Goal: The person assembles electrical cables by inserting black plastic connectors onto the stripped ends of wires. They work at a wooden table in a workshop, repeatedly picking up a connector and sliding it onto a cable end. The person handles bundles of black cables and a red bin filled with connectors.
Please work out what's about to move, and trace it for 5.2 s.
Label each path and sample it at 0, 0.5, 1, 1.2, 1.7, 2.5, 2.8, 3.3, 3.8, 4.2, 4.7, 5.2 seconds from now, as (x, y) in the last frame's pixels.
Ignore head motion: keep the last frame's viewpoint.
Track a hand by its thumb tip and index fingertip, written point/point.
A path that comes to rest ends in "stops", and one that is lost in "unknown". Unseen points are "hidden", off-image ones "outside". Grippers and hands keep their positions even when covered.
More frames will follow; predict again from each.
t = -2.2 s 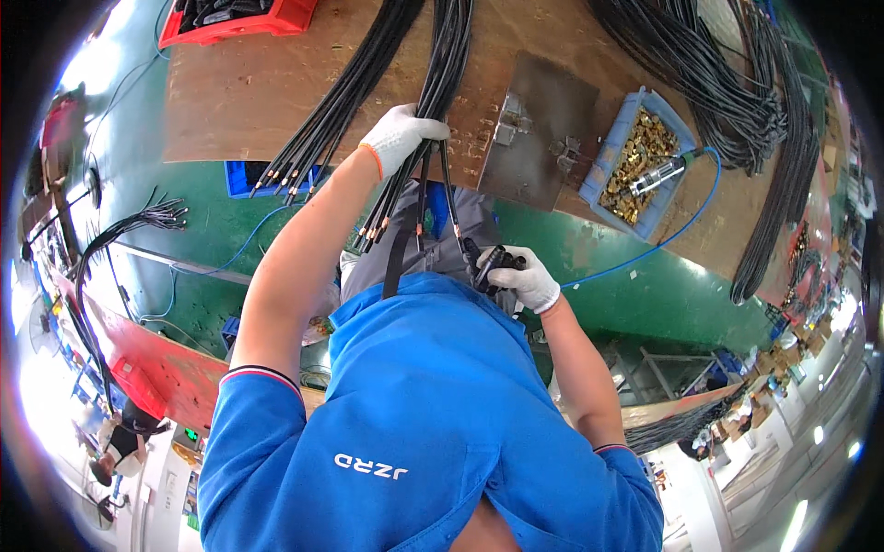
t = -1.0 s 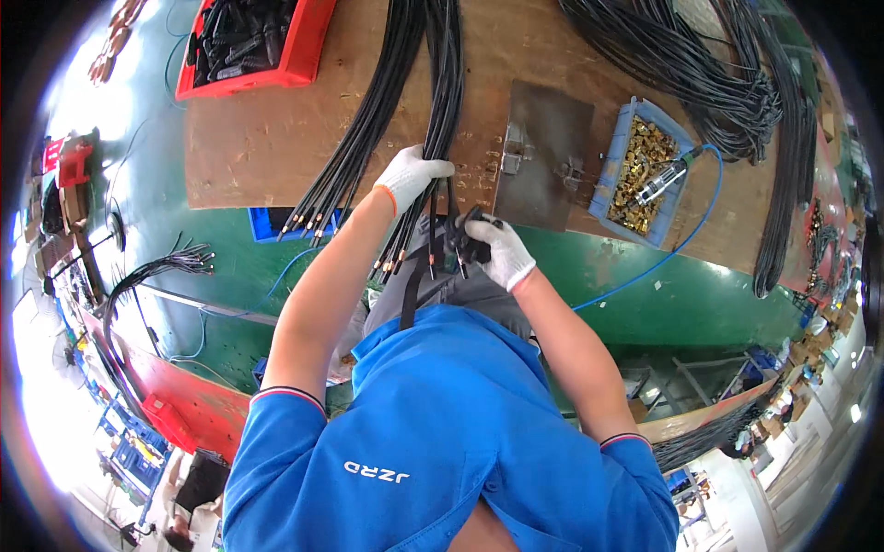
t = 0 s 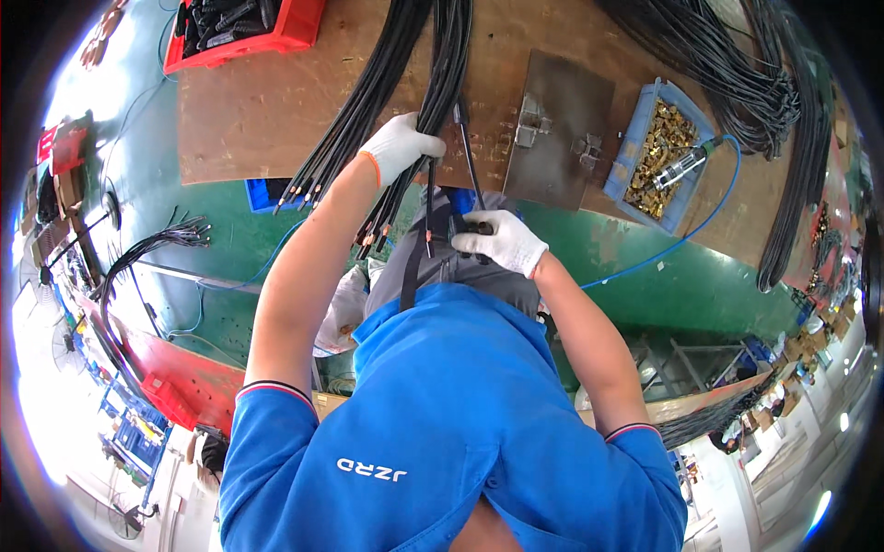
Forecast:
bundle of black cables: (434, 117) (444, 117) (451, 118) (442, 117) (432, 115) (455, 119) (455, 118) (458, 118) (442, 111) (443, 116) (453, 117) (459, 119)
handful of black plastic connectors: (474, 232) (473, 269) (468, 238) (465, 184) (481, 146) (495, 266) (497, 287) (499, 281) (480, 139) (498, 149) (490, 227) (495, 283)
left hand: (444, 148)/(436, 142) (459, 146)/(451, 140) (464, 148)/(457, 139) (457, 145)/(447, 139) (434, 141)/(435, 146) (471, 141)/(471, 142) (471, 144)/(470, 141) (476, 142)/(473, 140) (452, 133)/(450, 138) (448, 138)/(453, 141) (464, 143)/(462, 147) (475, 136)/(472, 141)
right hand: (455, 244)/(459, 231) (461, 287)/(466, 266) (449, 233)/(449, 238) (447, 169)/(443, 172) (474, 135)/(466, 125) (482, 277)/(484, 237) (488, 302)/(484, 259) (485, 293)/(484, 258) (471, 134)/(483, 119) (490, 147)/(485, 133) (479, 241)/(475, 217) (489, 302)/(480, 272)

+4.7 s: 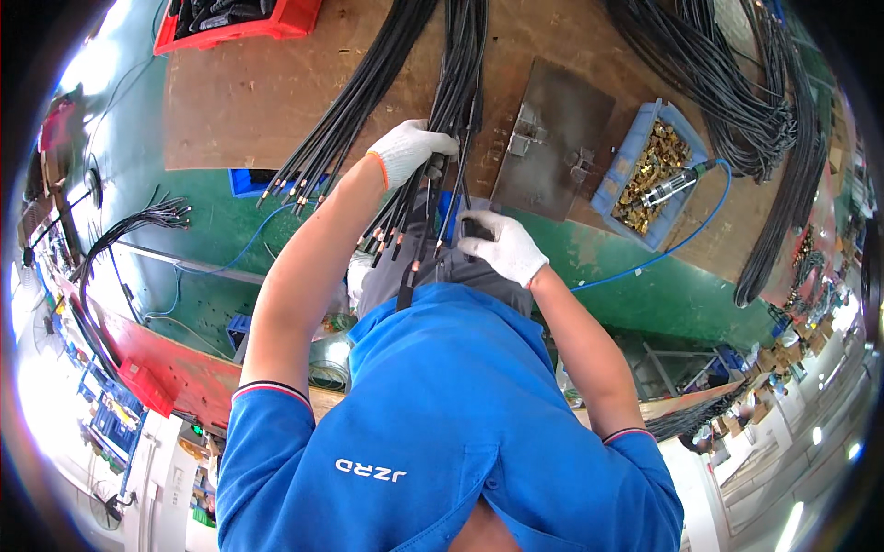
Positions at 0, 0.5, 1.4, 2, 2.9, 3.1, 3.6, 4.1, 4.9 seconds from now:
bundle of black cables: (447, 119) (454, 121) (434, 108) (441, 108) (460, 108) (460, 105) (462, 109) (464, 110) (451, 117)
handful of black plastic connectors: (475, 232) (476, 287) (470, 115) hidden hidden hidden hidden hidden hidden
handful of black plastic connectors: hidden hidden hidden hidden outside outside outside outside (518, 177)
left hand: (457, 146)/(453, 150) (468, 140)/(464, 144) (429, 142)/(426, 138) (445, 145)/(427, 142) (455, 143)/(444, 134) (455, 141)/(444, 131) (457, 142)/(445, 137) (457, 143)/(445, 136) (446, 152)/(448, 151)
right hand: (464, 246)/(461, 220) (470, 306)/(462, 275) (464, 112)/(480, 96) (461, 124)/(468, 114) outside outside outside outside (501, 193)/(507, 165)

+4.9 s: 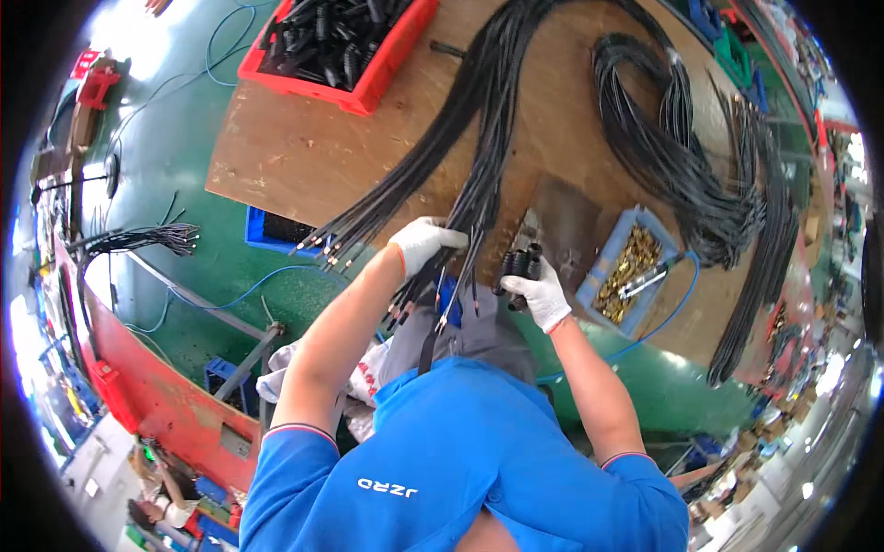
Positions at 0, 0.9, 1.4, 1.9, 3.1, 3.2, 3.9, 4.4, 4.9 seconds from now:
handful of black plastic connectors: (519, 270) (497, 354) (491, 319) (507, 212) (493, 347) (493, 353) (500, 373) (502, 367) (507, 236)
left hand: (465, 242)/(466, 242) (497, 244)/(491, 241) (495, 248)/(489, 242) (469, 233)/(465, 240) (489, 240)/(485, 234) (491, 239)/(487, 233) (497, 241)/(492, 235) (497, 240)/(493, 236) (476, 235)/(475, 238)
right hand: (505, 282)/(511, 260) (487, 370)/(483, 346) (478, 333)/(476, 308) (490, 215)/(493, 208) (478, 357)/(478, 346) (479, 366)/(477, 353) (488, 385)/(492, 379) (488, 380)/(487, 374) (493, 237)/(492, 235)

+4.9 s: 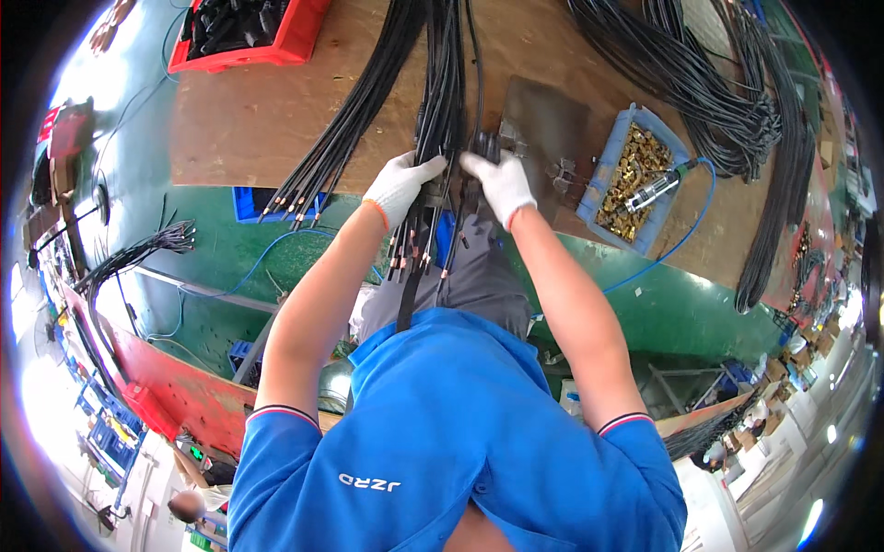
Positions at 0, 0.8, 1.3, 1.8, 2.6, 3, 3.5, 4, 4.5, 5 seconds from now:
handful of black plastic connectors: (483, 155) (499, 253) (499, 304) (501, 303) (492, 300) (483, 243) (492, 152) (497, 258) (507, 302) (479, 242)
left hand: (443, 159)/(445, 163) (460, 160)/(457, 165) (468, 156)/(466, 162) (467, 159)/(465, 162) (466, 160)/(460, 164) (470, 163)/(467, 168) (428, 160)/(439, 163) (462, 162)/(456, 168) (469, 162)/(466, 165) (468, 162)/(466, 169)
right hand: (466, 158)/(468, 156) (499, 258)/(482, 234) (501, 311)/(479, 303) (505, 316)/(482, 305) (499, 310)/(473, 296) (492, 247)/(461, 235) (481, 145)/(480, 135) (482, 264)/(485, 235) (493, 313)/(494, 279) (466, 244)/(462, 229)

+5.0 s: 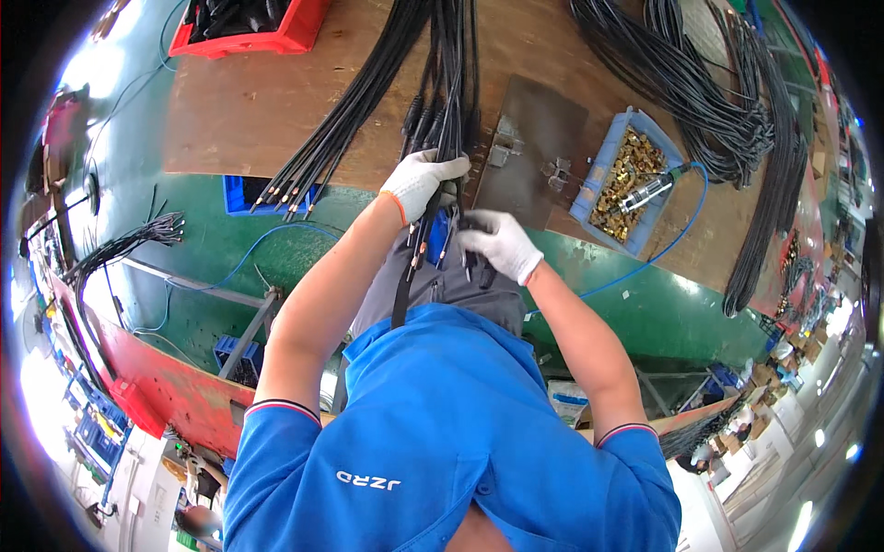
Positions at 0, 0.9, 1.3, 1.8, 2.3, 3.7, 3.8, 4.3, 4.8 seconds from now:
handful of black plastic connectors: (474, 237) (485, 218) (481, 240) (476, 284) (471, 260) hidden hidden hidden hidden
black plastic connector: hidden hidden hidden hidden hidden (446, 5) (495, 53) (496, 255) (492, 271)
left hand: (467, 157)/(463, 164) (431, 149)/(451, 162) (452, 160)/(456, 164) (458, 161)/(457, 169) (466, 164)/(462, 170) (403, 179)/(415, 182) (410, 180)/(420, 181) (455, 164)/(458, 180) (461, 162)/(465, 174)
right hand: (461, 239)/(456, 224) (481, 199)/(462, 197) (471, 245)/(473, 225) (467, 302)/(466, 271) (461, 270)/(466, 246) (434, 12)/(452, 1) (474, 59)/(479, 53) (486, 273)/(485, 243) (481, 287)/(488, 274)

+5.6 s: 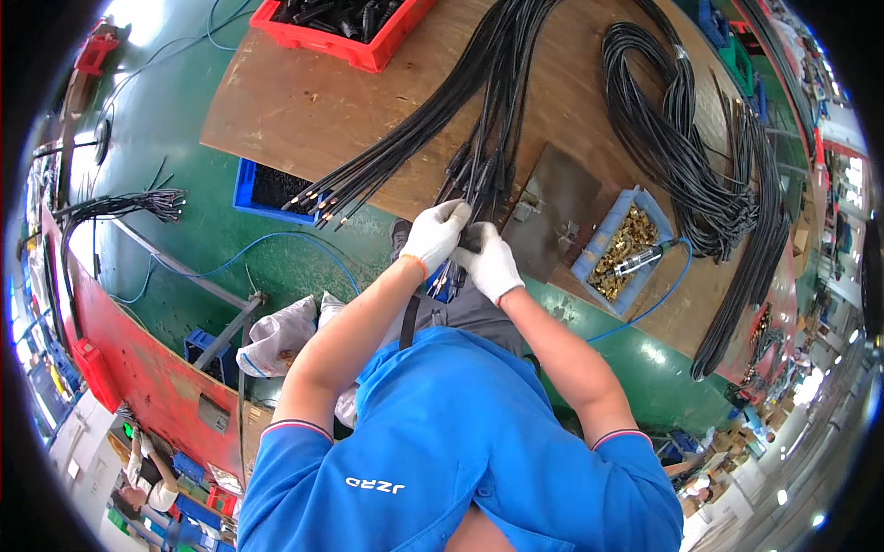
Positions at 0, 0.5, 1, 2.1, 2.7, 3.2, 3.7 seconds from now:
bundle of black cables: (373, 168) (373, 168) (399, 178) stops
handful of black plastic connectors: hidden hidden hidden (371, 14) (368, 15) (369, 14) (420, 11)
left hand: (467, 205)/(467, 207) (452, 242)/(436, 221) (402, 193)/(390, 177) (416, 190)/(402, 176) stops
right hand: (451, 250)/(470, 236) (473, 155)/(493, 150) (444, 45)/(453, 40) (364, 25)/(384, 7) (360, 21)/(374, 5) (367, 27)/(381, 7) outside

